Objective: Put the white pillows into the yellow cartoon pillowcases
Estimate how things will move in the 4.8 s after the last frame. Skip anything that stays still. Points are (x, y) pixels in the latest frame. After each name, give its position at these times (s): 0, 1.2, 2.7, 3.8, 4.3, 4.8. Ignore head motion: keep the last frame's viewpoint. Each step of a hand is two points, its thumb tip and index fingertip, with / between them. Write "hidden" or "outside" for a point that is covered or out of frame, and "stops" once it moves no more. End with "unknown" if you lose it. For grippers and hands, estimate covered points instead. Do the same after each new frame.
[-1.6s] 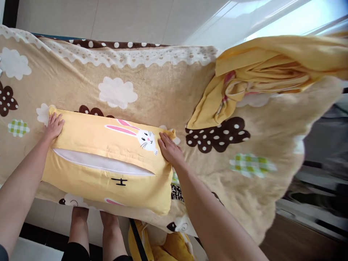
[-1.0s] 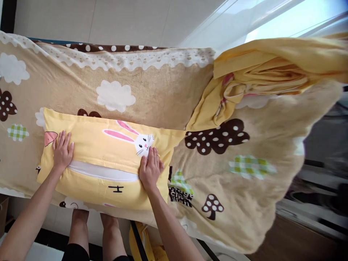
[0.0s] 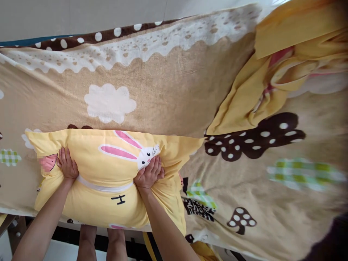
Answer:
pillow in yellow bunny pillowcase: (108, 178) (107, 177) (106, 176) (107, 175) (106, 179) (109, 169)
left hand: (74, 160)/(67, 149) (74, 161)/(68, 150) (74, 158)/(66, 146) (17, 166)/(19, 159) outside/(6, 193) (41, 186)/(45, 184)
right hand: (142, 168)/(154, 157) (142, 169)/(153, 157) (143, 167)/(154, 156) (199, 191)/(198, 179) unknown

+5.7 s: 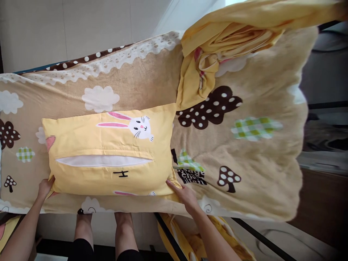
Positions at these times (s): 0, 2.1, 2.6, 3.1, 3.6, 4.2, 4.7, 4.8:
pillow in yellow bunny pillowcase: (111, 154) hidden (109, 175) (109, 177) (101, 161) (102, 158) (102, 160) (104, 160)

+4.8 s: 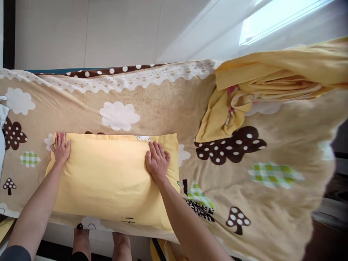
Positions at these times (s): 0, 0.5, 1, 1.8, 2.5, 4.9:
pillow in yellow bunny pillowcase: (113, 179) (112, 173) (111, 173) (110, 173) (110, 172) (115, 168)
left hand: (69, 140)/(64, 133) (66, 138)/(60, 130) (66, 138)/(59, 131) (66, 137)/(59, 130) (66, 137)/(59, 130) (53, 190)/(54, 191)

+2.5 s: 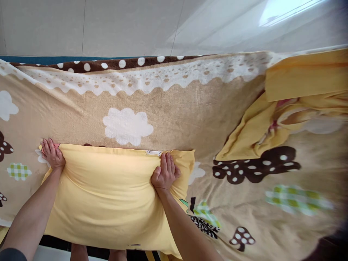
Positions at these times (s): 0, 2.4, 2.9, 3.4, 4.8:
pillow in yellow bunny pillowcase: (111, 196) (115, 175) (116, 183) (116, 186) (121, 192)
left hand: (57, 148)/(49, 139) (47, 204)/(48, 204) (40, 207)/(41, 205) (40, 209)/(37, 218) (76, 202)/(70, 187)

